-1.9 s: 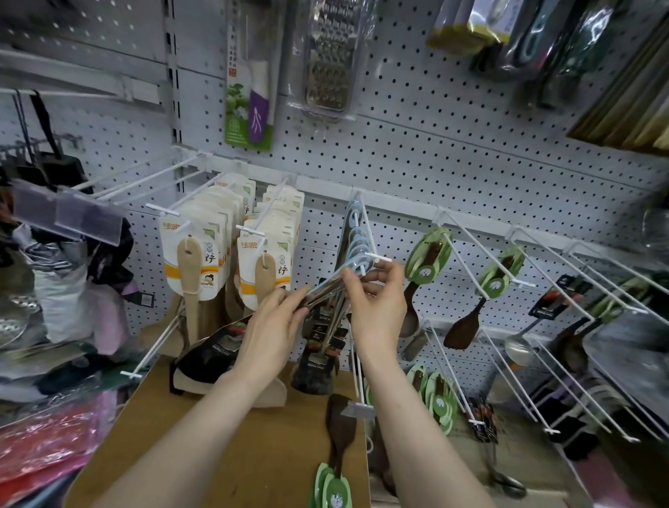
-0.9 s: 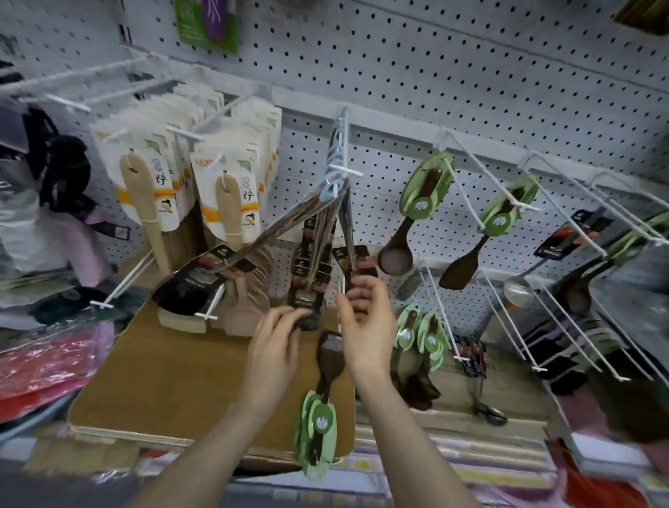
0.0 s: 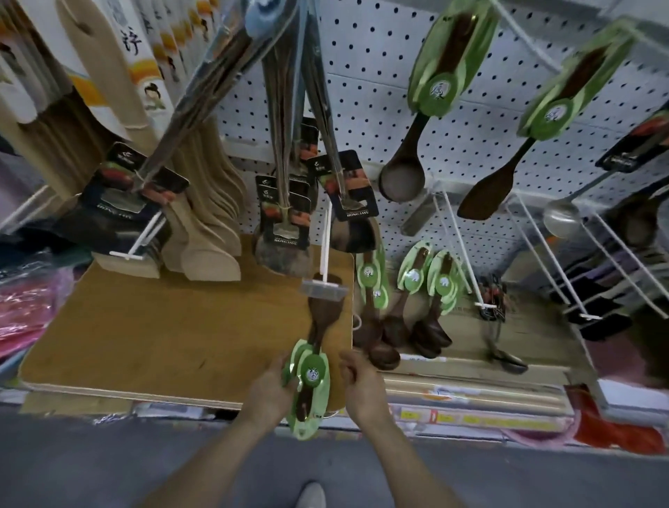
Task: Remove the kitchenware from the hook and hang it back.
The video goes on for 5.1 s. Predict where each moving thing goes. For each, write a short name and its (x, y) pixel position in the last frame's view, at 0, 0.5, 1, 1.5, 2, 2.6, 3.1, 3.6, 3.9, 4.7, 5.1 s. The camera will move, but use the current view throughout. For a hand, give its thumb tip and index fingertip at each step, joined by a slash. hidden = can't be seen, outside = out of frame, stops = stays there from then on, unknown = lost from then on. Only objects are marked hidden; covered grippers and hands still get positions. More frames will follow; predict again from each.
dark wooden spatula with green card: (316, 351) (314, 361) (305, 339) (311, 405) (402, 452) (559, 344) (584, 289) (577, 270) (593, 259) (545, 185) (538, 177)
dark wooden spatula with green card: hidden hidden hidden hidden (383, 448) (520, 349) (544, 278) (503, 247) (514, 242) (495, 204) (533, 204)
left hand: (298, 373)/(291, 352) (311, 372)/(303, 344) (259, 349)/(221, 326) (304, 400)/(311, 392) (403, 436)/(402, 411) (598, 347)/(602, 309) (619, 277)/(615, 255) (532, 218)/(549, 211) (549, 205)/(568, 201) (536, 160)/(541, 154) (588, 158)/(599, 156)
right hand: (346, 370)/(337, 355) (327, 340)/(306, 329) (312, 341)/(310, 322) (295, 426)/(326, 435) (395, 470)/(430, 504) (636, 287)/outside outside outside/(668, 217) outside (631, 124)/outside outside

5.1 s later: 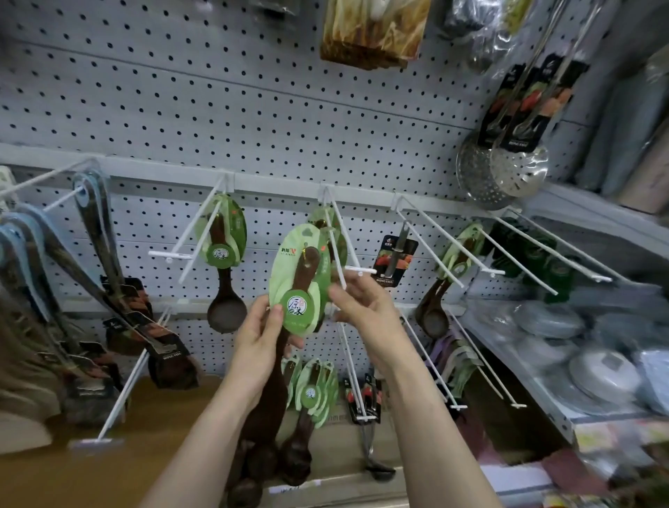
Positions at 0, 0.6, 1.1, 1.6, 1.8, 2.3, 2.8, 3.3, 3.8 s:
dark wooden spatula with green card: (286, 333) (312, 390) (318, 385) (298, 348) (293, 326) (289, 298) (291, 291) stops
left hand: (281, 307)/(293, 302) (308, 361)/(319, 358) (315, 355)/(326, 353) (295, 326)/(298, 310) (281, 326)/(284, 296) (288, 319)/(280, 283) (251, 379)/(251, 358) (235, 478)/(236, 457) (270, 432)/(271, 415)
right hand: (329, 289)/(329, 277) (338, 329)/(333, 327) (348, 320)/(345, 323) (334, 288)/(329, 287) (325, 268)/(324, 265) (318, 258)/(327, 262) (310, 367)/(311, 361) (294, 453)/(292, 444) (304, 427)/(312, 435)

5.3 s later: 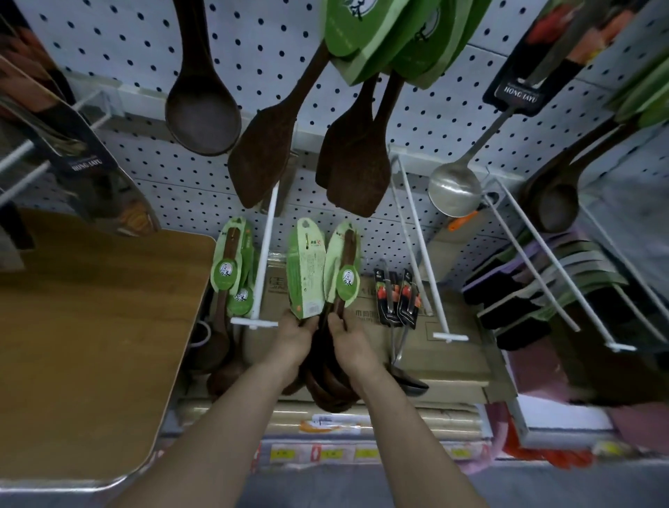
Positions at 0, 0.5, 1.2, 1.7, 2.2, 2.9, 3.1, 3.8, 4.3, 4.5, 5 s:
dark wooden ladle with green card: (340, 309) (326, 416) hidden hidden hidden hidden hidden hidden hidden hidden hidden
dark wooden ladle with green card: hidden hidden outside outside (5, 300) outside outside (30, 228) outside outside outside
dark wooden ladle with green card: (308, 314) (293, 448) hidden hidden hidden hidden hidden hidden hidden hidden hidden
left hand: (316, 316)/(316, 307) (332, 442)/(329, 422) outside unknown
right hand: (330, 313)/(326, 307) (331, 414)/(330, 441) outside unknown

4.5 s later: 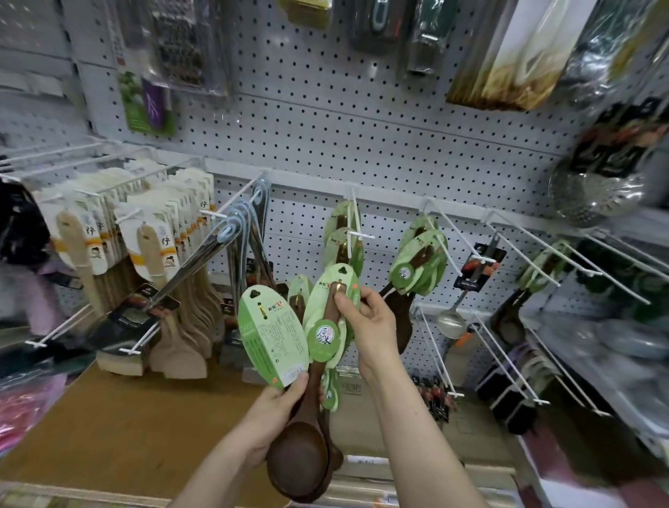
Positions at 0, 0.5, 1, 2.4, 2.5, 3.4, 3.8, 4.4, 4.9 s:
dark wooden ladle with green card: (318, 364) (325, 348) (337, 353) (363, 291) stops
dark wooden ladle with green card: (307, 372) (298, 352) (275, 356) (311, 341) (315, 345) (358, 388) (438, 383) (606, 372) (594, 372)
dark wooden ladle with green card: (290, 382) (288, 362) (264, 364) (295, 350) (297, 353) (328, 389) (404, 375) (533, 356) (542, 352)
left hand: (310, 375)/(324, 382) (304, 362)/(305, 347) (278, 363)/(274, 352) (311, 343)/(318, 342) (315, 349)/(321, 344) (345, 393)/(349, 380) (429, 384)/(434, 368) (562, 367)/(564, 375) (560, 359)/(573, 368)
right hand: (336, 298)/(341, 293) (345, 282)/(348, 272) (347, 288)/(349, 274) (333, 271)/(335, 272) (326, 275)/(327, 274) (370, 321)/(375, 306) (464, 313)/(470, 301) (637, 316)/(642, 308) (623, 319)/(623, 309)

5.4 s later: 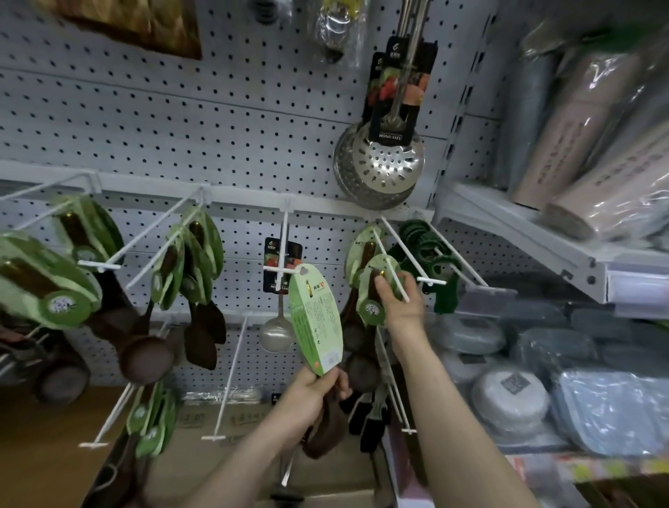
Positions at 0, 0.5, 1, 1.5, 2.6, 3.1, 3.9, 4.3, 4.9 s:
dark wooden ladle with green card: (323, 361) (356, 369) (383, 391) (381, 394) (348, 306) stops
dark wooden ladle with green card: (134, 429) (134, 429) (134, 429) (134, 429) (134, 429) (134, 429) (134, 429) (132, 433) (148, 433)
left hand: (335, 369)/(342, 385) (374, 378)/(376, 364) (384, 404)/(381, 370) (384, 407)/(381, 368) (322, 362)/(332, 332) (227, 416)/(242, 389) outside/(80, 493) (112, 464)/(121, 433) (135, 449)/(141, 432)
right hand: (378, 276)/(388, 273) (375, 312)/(381, 308) (395, 327)/(402, 321) (399, 325)/(402, 319) (371, 307)/(384, 303) (267, 370)/(270, 368) (109, 502)/(114, 484) (145, 464)/(161, 445) (153, 444)/(178, 432)

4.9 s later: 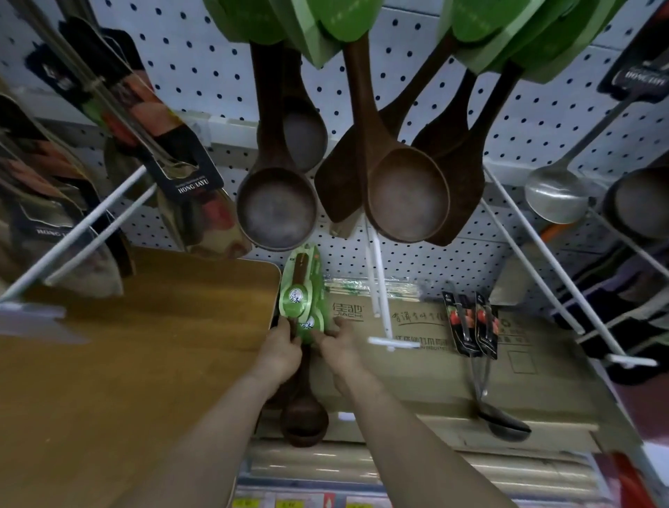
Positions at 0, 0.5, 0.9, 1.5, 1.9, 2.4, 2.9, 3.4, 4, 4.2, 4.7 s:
dark wooden ladle with green card: (306, 348) (329, 373) (382, 455) outside outside outside outside outside outside stops
dark wooden ladle with green card: (291, 319) (302, 353) (335, 406) (424, 480) (433, 452) (666, 324) outside outside outside outside (665, 296)
left hand: (297, 338)/(294, 318) (322, 352)/(318, 336) (348, 411)/(363, 404) outside outside/(543, 487) outside outside outside outside outside outside
right hand: (307, 334)/(326, 323) (330, 342)/(339, 338) (386, 406)/(388, 394) outside/(596, 484) outside/(665, 490) outside outside outside outside outside unknown

